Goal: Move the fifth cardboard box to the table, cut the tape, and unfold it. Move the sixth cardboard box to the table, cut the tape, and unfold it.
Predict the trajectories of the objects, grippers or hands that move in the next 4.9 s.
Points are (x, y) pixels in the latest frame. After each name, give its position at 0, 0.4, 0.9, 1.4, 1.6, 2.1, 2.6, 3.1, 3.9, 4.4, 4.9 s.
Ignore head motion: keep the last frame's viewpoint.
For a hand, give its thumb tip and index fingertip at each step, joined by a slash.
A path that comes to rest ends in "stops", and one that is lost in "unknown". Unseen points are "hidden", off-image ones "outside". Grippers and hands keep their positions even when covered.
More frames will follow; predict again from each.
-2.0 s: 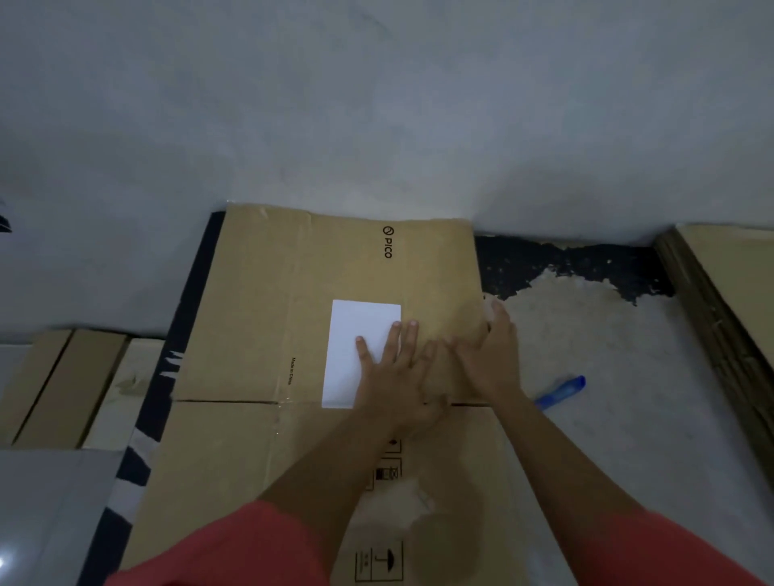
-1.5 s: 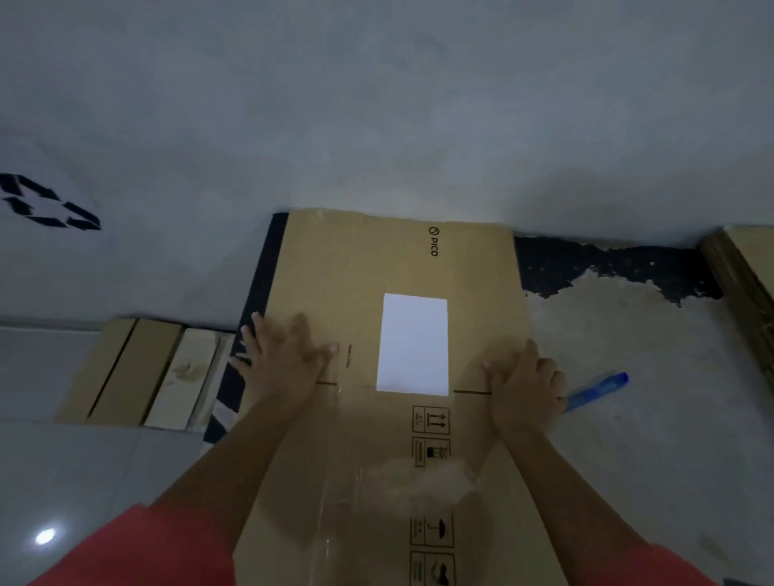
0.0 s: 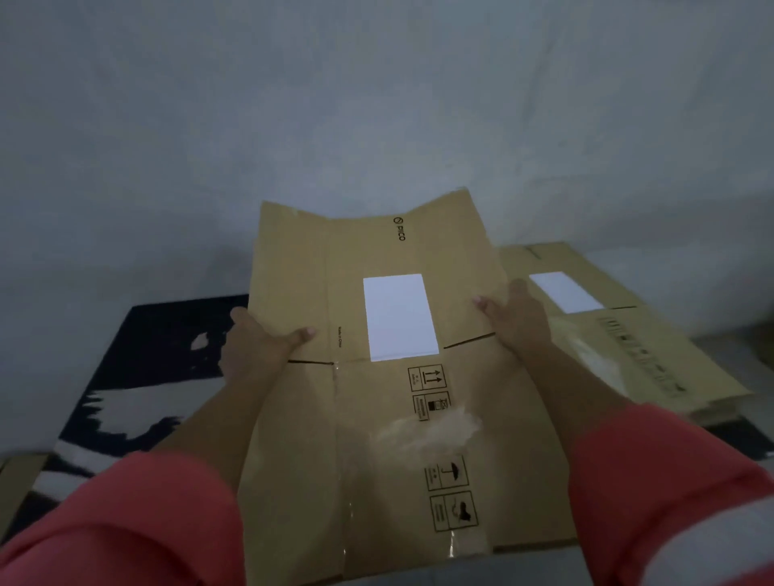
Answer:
flattened brown PICO box with white label: (393, 381) (540, 336) (593, 314) (576, 321) (573, 325) (576, 330) (575, 327) stops
left hand: (316, 328)/(257, 321) (464, 288)/(409, 280) (513, 283)/(479, 285) (513, 297)/(474, 309) (509, 302)/(473, 313) (508, 311)/(469, 314) (507, 305)/(459, 311) (471, 300)/(425, 290) (64, 391)/outside outside outside
right hand: (477, 293)/(504, 293) (619, 269)/(641, 274) (653, 262)/(669, 269) (611, 283)/(624, 293) (608, 286)/(621, 298) (609, 287)/(615, 297) (606, 288)/(621, 287) (554, 274)/(562, 262) (192, 345)/(213, 323) outside/(6, 336) outside

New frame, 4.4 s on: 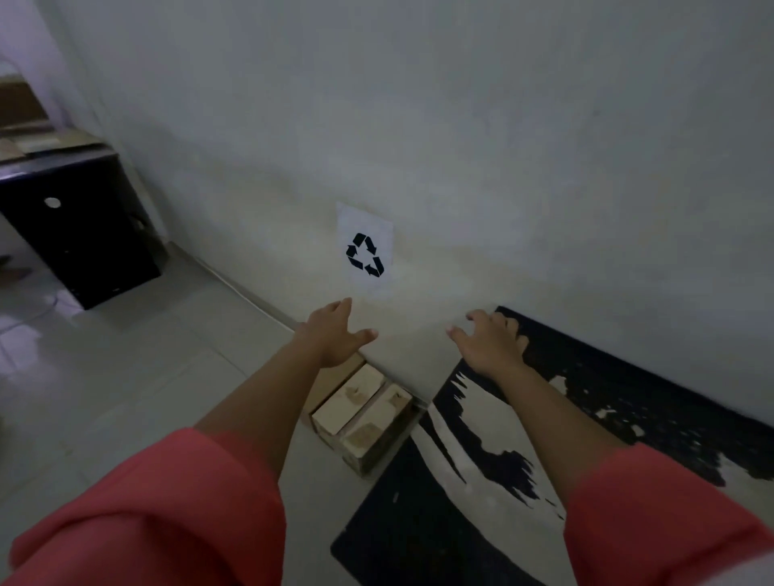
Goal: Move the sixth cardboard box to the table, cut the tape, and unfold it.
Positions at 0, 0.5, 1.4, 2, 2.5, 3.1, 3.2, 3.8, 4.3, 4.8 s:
worn cardboard box with peeled pale surface: (365, 417) (365, 417) (365, 417) (363, 415) (360, 399) (368, 281) (378, 269) (549, 363) (731, 480) outside
left hand: (375, 327)/(346, 291) (309, 305)/(302, 282) (345, 372)/(340, 357) (363, 408)/(348, 383) (361, 395)/(345, 363) (366, 270)/(345, 244) (374, 255)/(353, 226) (548, 331)/(501, 284) (711, 429)/(622, 383) (745, 435)/(674, 417)
right hand: (450, 323)/(468, 314) (371, 320)/(393, 321) (379, 392)/(397, 398) (368, 418)/(380, 425) (371, 400)/(379, 407) (402, 267)/(399, 284) (418, 255)/(408, 273) (674, 349)/(652, 368) outside outside

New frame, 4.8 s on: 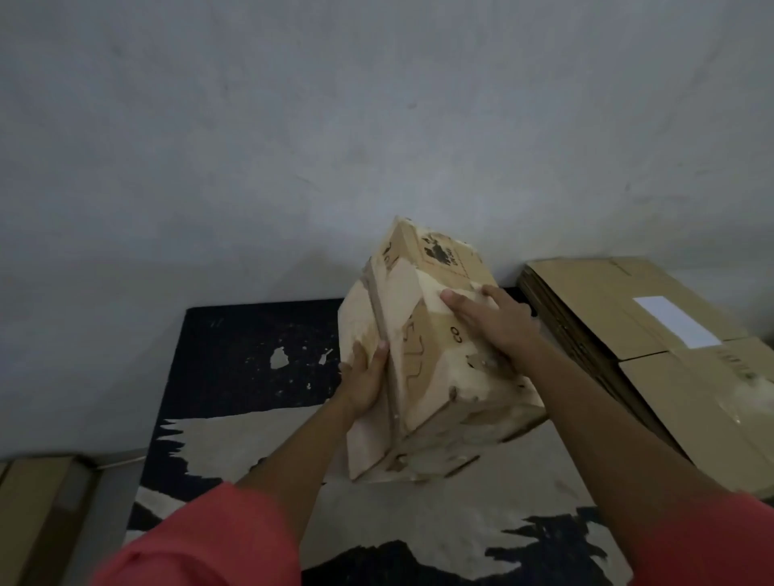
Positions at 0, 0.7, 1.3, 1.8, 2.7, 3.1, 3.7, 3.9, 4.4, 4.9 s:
worn cardboard box with peeled pale surface: (429, 350) (411, 358) (350, 370) (342, 380) (353, 376) (356, 381) (354, 395) stops
blue utility knife: (475, 395) (475, 395) (475, 395) (475, 395) (466, 399) (456, 384) (403, 467) (382, 479) (368, 464) (397, 458)
left hand: (389, 333)/(358, 337) (356, 337)/(379, 339) (259, 388)/(260, 384) (257, 342)/(234, 341) (379, 388)/(349, 334) (377, 389)/(333, 353) (326, 465)/(345, 371) (322, 464)/(344, 372) (323, 467)/(346, 373) (320, 473)/(346, 373)
right hand: (443, 288)/(474, 283) (462, 290)/(437, 277) (294, 368)/(323, 314) (271, 394)/(292, 344) (472, 403)/(453, 388) (471, 388)/(465, 381) (424, 479)/(395, 456) (404, 498)/(378, 474) (390, 497)/(378, 466) (412, 507)/(410, 474)

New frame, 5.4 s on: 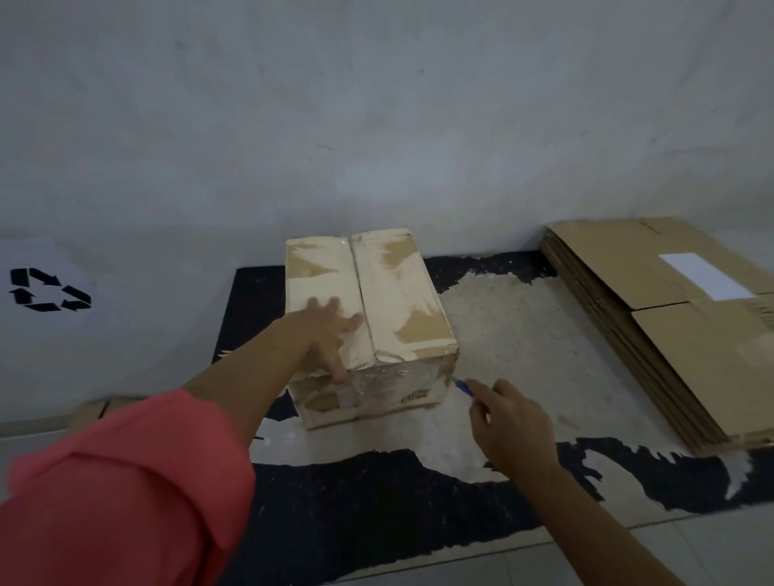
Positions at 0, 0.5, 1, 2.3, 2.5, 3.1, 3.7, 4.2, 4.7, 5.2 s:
worn cardboard box with peeled pale surface: (368, 324) (368, 331) (350, 330) (332, 319) (331, 321) (335, 319) (338, 320) (330, 321) (315, 319) (315, 323)
blue utility knife: (464, 388) (432, 285) (439, 276) (435, 350) (430, 348) (433, 334) (479, 298) (386, 269) (274, 240) (262, 244)
left hand: (335, 380)/(361, 308) (277, 342)/(335, 310) (380, 323)/(319, 298) (370, 363)/(371, 297) (374, 358)/(375, 302) (371, 362)/(376, 302) (371, 369)/(375, 304) (335, 331)/(316, 285) (297, 297)/(269, 268) (298, 301)/(267, 267)
right hand: (470, 399)/(465, 384) (443, 290)/(437, 285) (449, 282)/(445, 288) (420, 357)/(411, 352) (413, 353)/(402, 345) (411, 335)/(399, 330) (461, 298)/(448, 288) (387, 276)/(384, 278) (295, 255)/(275, 247) (284, 256)/(271, 253)

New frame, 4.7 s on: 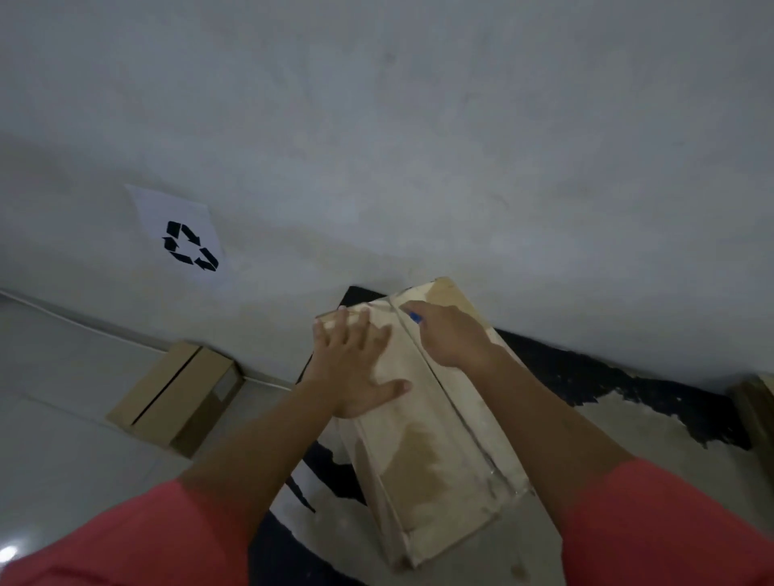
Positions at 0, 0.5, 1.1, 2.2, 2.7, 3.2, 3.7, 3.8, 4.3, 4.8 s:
worn cardboard box with peeled pale surface: (421, 411) (419, 413) (422, 412) (431, 413) (436, 412) (452, 401) (464, 405) (463, 405) (483, 422) (468, 417)
blue utility knife: (416, 318) (398, 314) (420, 355) (684, 495) (616, 500) (643, 495) stops
left hand: (411, 380)/(388, 320) (408, 378)/(386, 318) (407, 378)/(384, 317) (432, 383)/(373, 325) (445, 383)/(374, 325) (467, 383)/(420, 312) (469, 370)/(413, 309) (469, 376)/(412, 312) (401, 318)/(406, 281) (337, 344)/(337, 330)
right hand: (424, 320)/(404, 299) (410, 315)/(396, 302) (432, 349)/(414, 337) (647, 468)/(626, 410) (599, 466)/(607, 458) (458, 397)/(483, 342) (479, 381)/(492, 339) (476, 386)/(496, 337) (573, 340)/(567, 352) (623, 407)/(622, 395)

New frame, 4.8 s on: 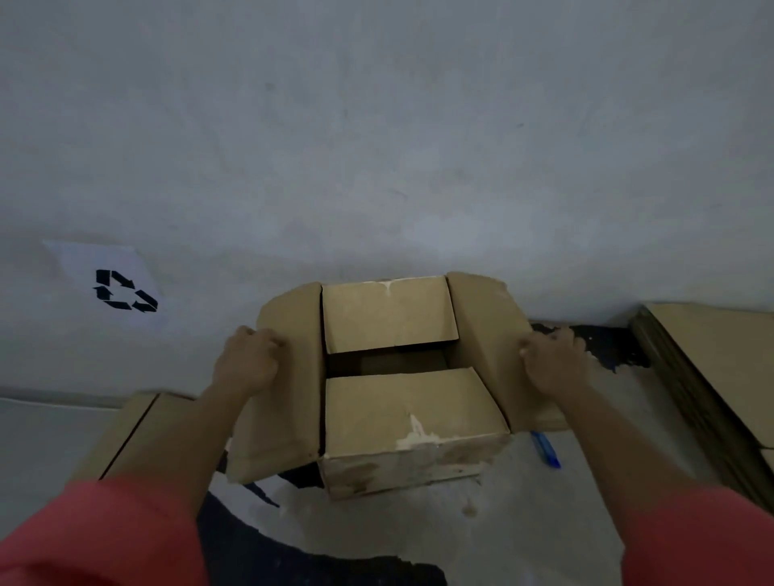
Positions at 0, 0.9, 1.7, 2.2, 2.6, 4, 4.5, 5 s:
worn cardboard box with peeled pale surface: (402, 387) (411, 376) (416, 377) (476, 358) (444, 350) (446, 326) (441, 331) (437, 343)
left hand: (273, 347)/(273, 336) (350, 275)/(330, 274) (508, 290)/(470, 279) (508, 221)/(510, 238) (331, 287)/(355, 277) (569, 349)/(541, 294) (556, 342)/(526, 286) (533, 357)/(526, 297)
right hand: (526, 348)/(527, 339) (479, 312)/(481, 346) (551, 343)/(560, 299) (486, 258)/(487, 243) (489, 316)/(493, 315) (528, 332)/(504, 324) (578, 347)/(553, 351) (530, 410)/(510, 406)

